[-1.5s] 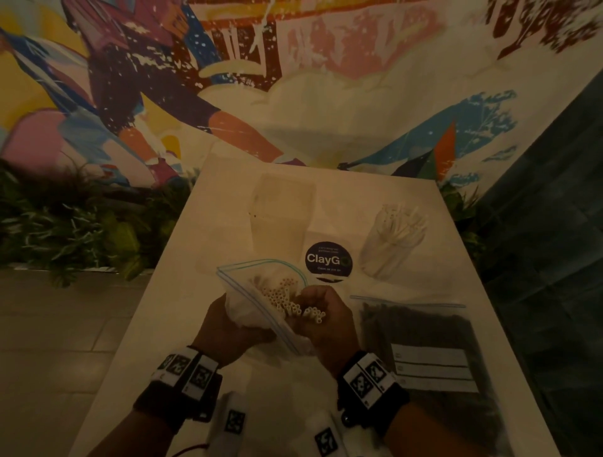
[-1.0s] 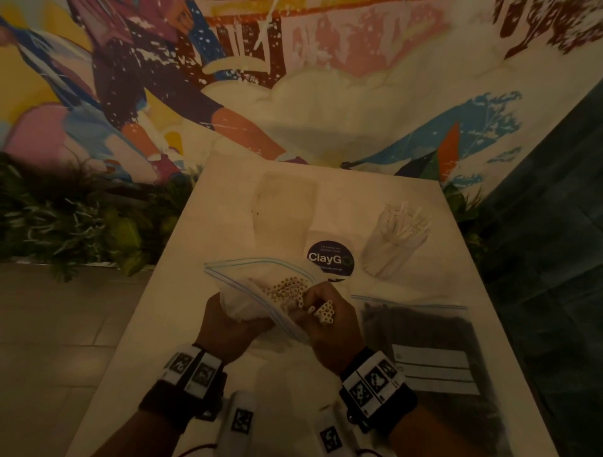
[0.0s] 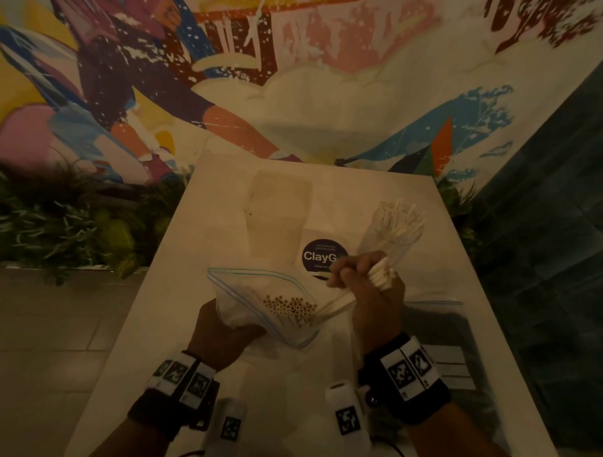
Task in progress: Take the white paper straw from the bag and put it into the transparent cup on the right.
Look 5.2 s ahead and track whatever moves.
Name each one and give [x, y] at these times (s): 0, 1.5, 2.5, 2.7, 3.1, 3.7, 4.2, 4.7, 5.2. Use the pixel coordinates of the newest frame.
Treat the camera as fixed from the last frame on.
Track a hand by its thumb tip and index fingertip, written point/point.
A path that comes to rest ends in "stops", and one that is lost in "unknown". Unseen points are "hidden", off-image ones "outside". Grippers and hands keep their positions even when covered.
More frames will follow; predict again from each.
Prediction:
clear zip bag of white straws: [263, 305] [260, 315] [259, 314] [255, 312] [250, 309] [253, 311] [253, 316] [260, 316] [263, 316]
bunch of white paper straws: [352, 293] [410, 211] hidden hidden hidden hidden hidden hidden hidden
bunch of white paper straws: hidden hidden hidden hidden [305, 321] [312, 311] [312, 317] [327, 307] [373, 279]
left hand: [266, 330]/[255, 297] [262, 338]/[253, 303] [259, 339]/[250, 304] [259, 336]/[256, 308] [263, 342]/[254, 303] [259, 341]/[254, 310] [260, 340]/[258, 322] [263, 335]/[261, 302] [262, 336]/[253, 310]
right hand: [342, 270]/[356, 272] [423, 166]/[416, 183] [375, 217]/[379, 197] [336, 312]/[321, 283] [280, 322]/[285, 297] [283, 304]/[307, 306] [273, 319]/[314, 318] [295, 292]/[317, 306] [367, 237]/[387, 255]

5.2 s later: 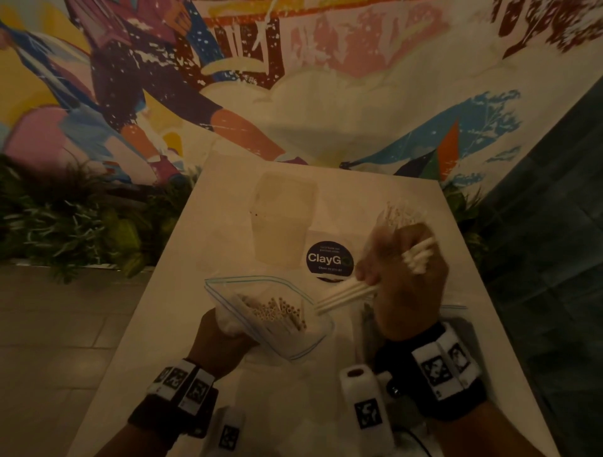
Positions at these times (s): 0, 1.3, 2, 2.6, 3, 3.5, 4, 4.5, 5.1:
bunch of white paper straws: [376, 280] [435, 195] [423, 202] hidden hidden hidden hidden hidden hidden
bunch of white paper straws: hidden hidden hidden hidden hidden hidden [296, 312] [323, 310] [321, 313]
left hand: [265, 335]/[257, 310] [266, 339]/[261, 303] [263, 339]/[256, 309] [264, 336]/[259, 300] [265, 335]/[257, 310] [266, 337]/[262, 300] [280, 342]/[278, 296] [260, 326]/[263, 309] [267, 330]/[271, 296]
right hand: [370, 239]/[390, 256] [459, 145]/[440, 179] [438, 154]/[419, 184] [398, 195]/[413, 188] [386, 203]/[404, 186] [371, 208]/[386, 183] [281, 329]/[279, 296] [288, 311]/[324, 312] [287, 319]/[314, 317]

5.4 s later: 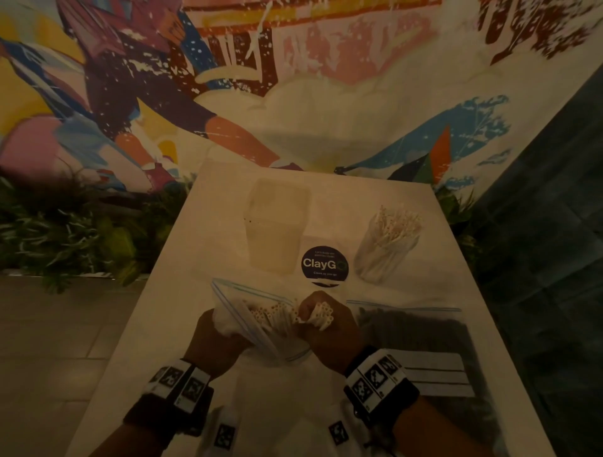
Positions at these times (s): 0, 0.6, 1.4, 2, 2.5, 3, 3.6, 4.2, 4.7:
bunch of white paper straws: [318, 318] [332, 304] [435, 191] [426, 196] [426, 201] [419, 200] [413, 213] hidden hidden
right hand: [294, 325]/[305, 321] [313, 301]/[323, 298] [426, 170]/[433, 162] [412, 181]/[415, 177] [415, 183]/[419, 183] [409, 181]/[411, 181] [415, 178]/[424, 190] [371, 219]/[384, 202] [312, 329]/[300, 278]

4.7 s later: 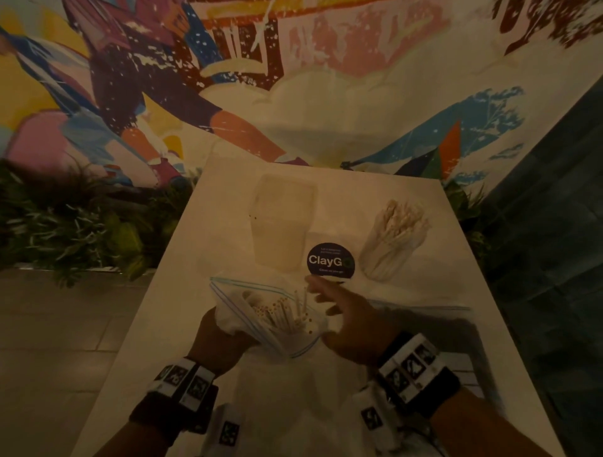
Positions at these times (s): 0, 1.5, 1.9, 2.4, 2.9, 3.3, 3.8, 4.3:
bunch of white paper straws: hidden [315, 315] [309, 315] [324, 307] [347, 294] [414, 229] [452, 205] [448, 204]
left hand: [264, 339]/[265, 300] [259, 335]/[267, 313] [264, 334]/[274, 310] [260, 335]/[267, 318] [264, 337]/[267, 312] stops
right hand: [317, 328]/[306, 276] [293, 317]/[304, 318] [289, 322]/[303, 323] [310, 316]/[306, 313] [325, 287]/[336, 290] [384, 215]/[404, 218] [438, 186]/[448, 186] [431, 188]/[446, 189]

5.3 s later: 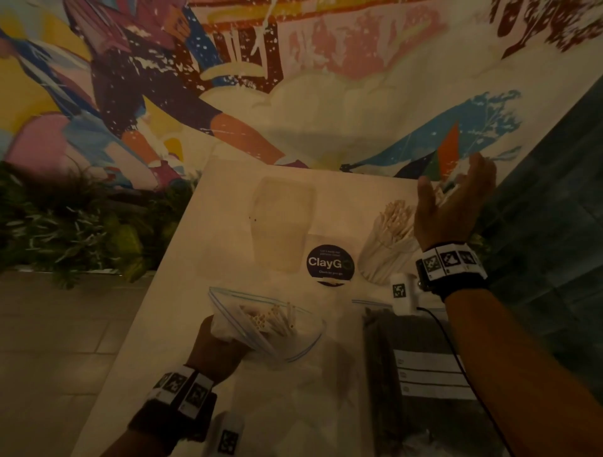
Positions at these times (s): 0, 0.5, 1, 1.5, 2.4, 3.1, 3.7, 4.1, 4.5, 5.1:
bunch of white paper straws: [429, 205] [415, 203] [407, 206] hidden hidden hidden hidden hidden hidden hidden
bunch of white paper straws: hidden hidden hidden hidden hidden [291, 321] [311, 318] [317, 313] [329, 312] [326, 314]
left hand: [260, 343]/[262, 315] [259, 344]/[262, 311] [259, 342]/[260, 311] [259, 337]/[262, 309] [261, 339]/[262, 310] [275, 338]/[283, 317] [266, 335]/[271, 316] [267, 331]/[271, 318] [262, 330]/[268, 316] [262, 337]/[271, 320]
right hand: [426, 177]/[472, 158] [416, 189]/[423, 178] [404, 179]/[439, 149] [387, 200]/[394, 192] [350, 233]/[358, 209] [280, 326]/[285, 324] [278, 320]/[307, 320] [296, 313]/[306, 320] [307, 316]/[313, 320] [305, 324]/[308, 321]

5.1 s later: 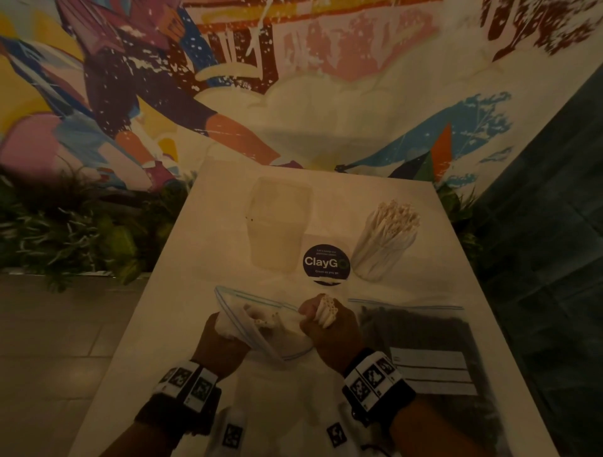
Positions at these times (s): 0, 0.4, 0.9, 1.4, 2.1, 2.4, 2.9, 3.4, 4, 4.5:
bunch of white paper straws: [323, 313] [352, 298] [473, 180] [446, 185] [442, 188] [446, 187] [449, 188] [432, 195] [431, 189] [419, 201]
left hand: [260, 335]/[268, 319] [265, 332]/[272, 317] [268, 324]/[271, 310] [265, 326]/[266, 301] [271, 328]/[276, 309] [272, 331]/[276, 311] [274, 334]/[268, 313] [264, 326]/[266, 313] [262, 327]/[261, 317] [265, 329]/[258, 318]
right hand: [302, 322]/[305, 320] [334, 298]/[351, 290] [460, 165]/[481, 155] [420, 178]/[439, 172] [420, 183]/[440, 170] [426, 190]/[443, 176] [428, 191]/[444, 178] [411, 200]/[421, 190] [413, 184]/[415, 175] [409, 172]/[409, 195]

